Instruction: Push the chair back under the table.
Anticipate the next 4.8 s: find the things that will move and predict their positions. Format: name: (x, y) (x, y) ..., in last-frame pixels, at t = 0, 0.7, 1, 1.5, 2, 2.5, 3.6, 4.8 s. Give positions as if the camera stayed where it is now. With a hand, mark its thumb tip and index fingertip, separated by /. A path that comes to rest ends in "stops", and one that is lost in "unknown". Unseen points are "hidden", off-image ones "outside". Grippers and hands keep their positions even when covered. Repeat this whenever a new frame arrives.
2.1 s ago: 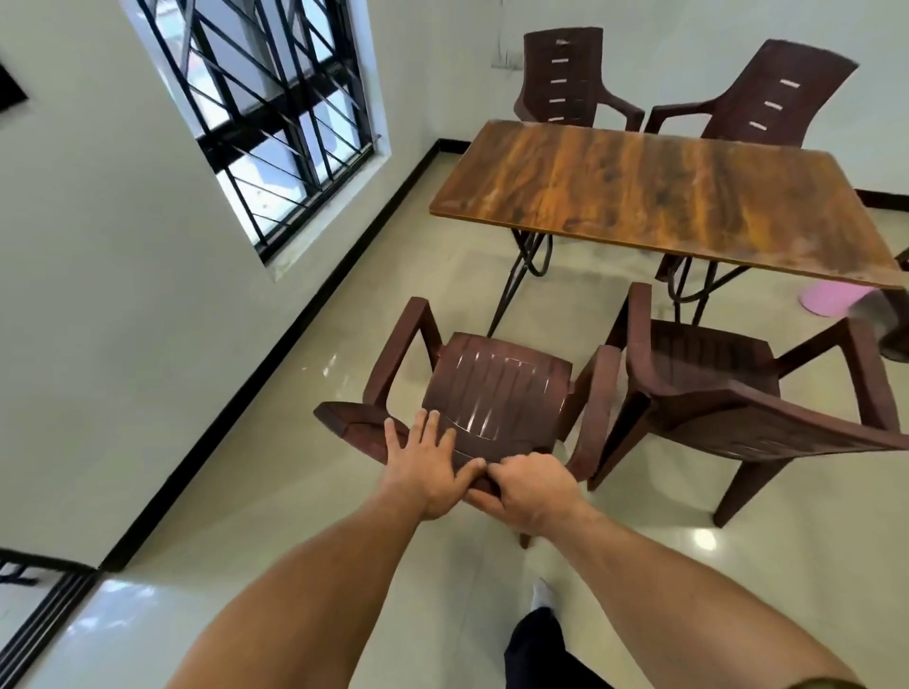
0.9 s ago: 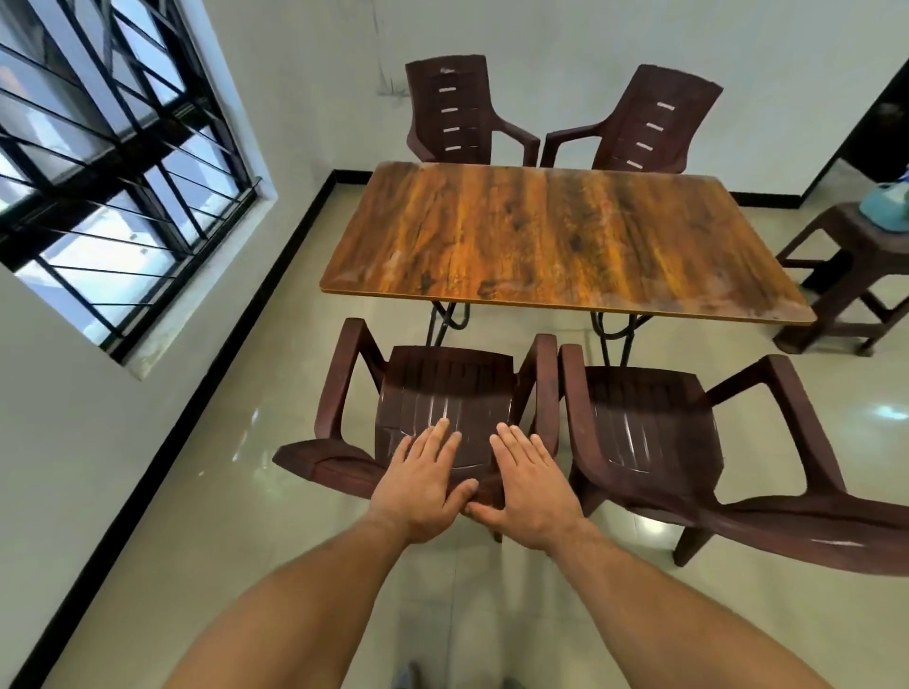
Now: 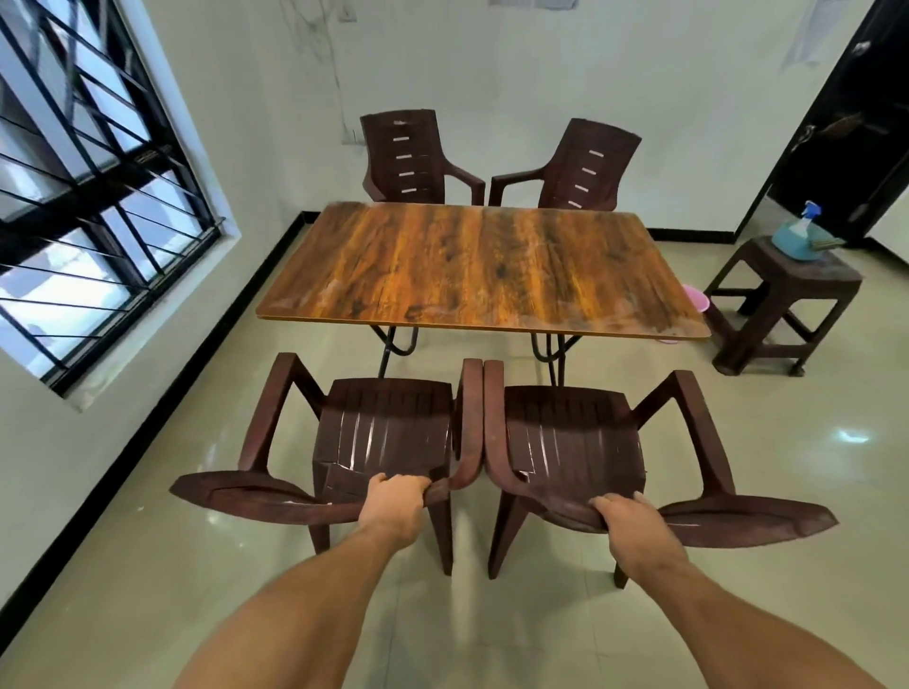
maroon plastic armchair: (372, 455) (376, 457) (386, 262) stops
maroon plastic armchair: (589, 466) (619, 494) stops
maroon plastic armchair: (409, 173) (409, 173) (409, 173) (409, 173) (409, 173) (409, 173) (409, 173) (399, 145)
left hand: (405, 505)/(430, 499) (444, 513)/(428, 478) (395, 481)/(380, 448) (236, 417)/(232, 391) (185, 327)/(198, 306) (235, 266)/(252, 253) (328, 196)/(348, 200) (400, 115)/(409, 122)
right hand: (626, 516)/(587, 493) (542, 502)/(557, 450) (433, 469)/(446, 419) (257, 413)/(276, 374) (217, 336)/(249, 314) (247, 270)/(272, 261) (344, 192)/(358, 204) (384, 115)/(396, 117)

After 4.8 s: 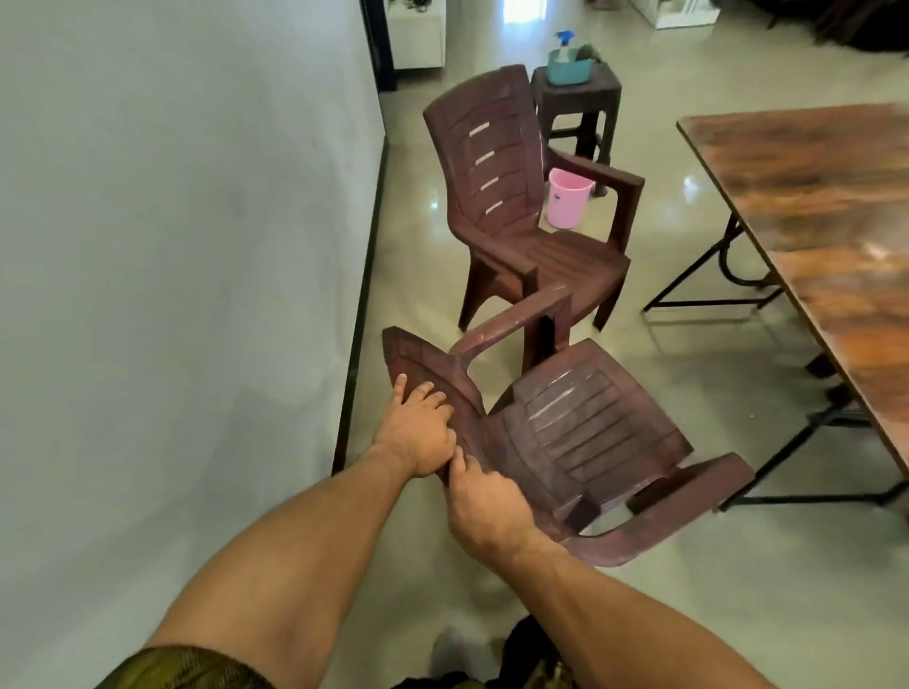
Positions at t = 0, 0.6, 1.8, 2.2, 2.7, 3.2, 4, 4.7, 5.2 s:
maroon plastic armchair: (533, 440) (605, 436) (646, 398) (670, 401) (664, 408) (663, 413) (649, 380) stops
left hand: (453, 424)/(451, 404) (539, 415)/(549, 378) (563, 360)/(605, 342) (581, 337)/(619, 341) (571, 328)/(589, 343) (568, 343)/(607, 331) (477, 144)/(495, 135) (480, 80)/(491, 83) (485, 101)/(488, 106)
right hand: (460, 483)/(460, 439) (530, 467)/(575, 449) (575, 379)/(641, 367) (602, 395)/(642, 402) (593, 395)/(610, 398) (574, 353)/(650, 366) (461, 141)/(498, 138) (449, 71)/(468, 91) (454, 90)/(469, 104)

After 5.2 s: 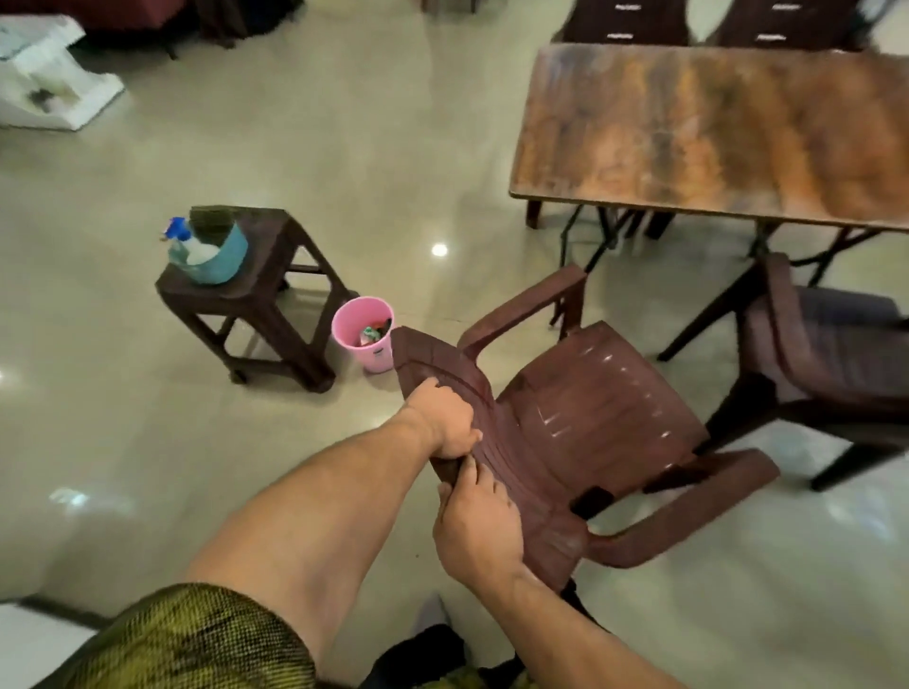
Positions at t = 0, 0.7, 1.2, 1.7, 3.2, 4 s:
maroon plastic armchair: (831, 369) (831, 369) (831, 369) (831, 369) outside outside
maroon plastic armchair: (547, 440) (546, 371) (598, 335) (628, 328) (731, 346) (769, 341)
left hand: (479, 428)/(452, 421) (564, 405)/(525, 419) (685, 360)/(652, 333) (723, 368)/(696, 354) (812, 410)/(799, 399) (835, 390)/(776, 353)
right hand: (446, 488)/(469, 462) (568, 460)/(583, 447) (687, 401)/(693, 395) (731, 378)/(724, 359) outside outside/(907, 313)

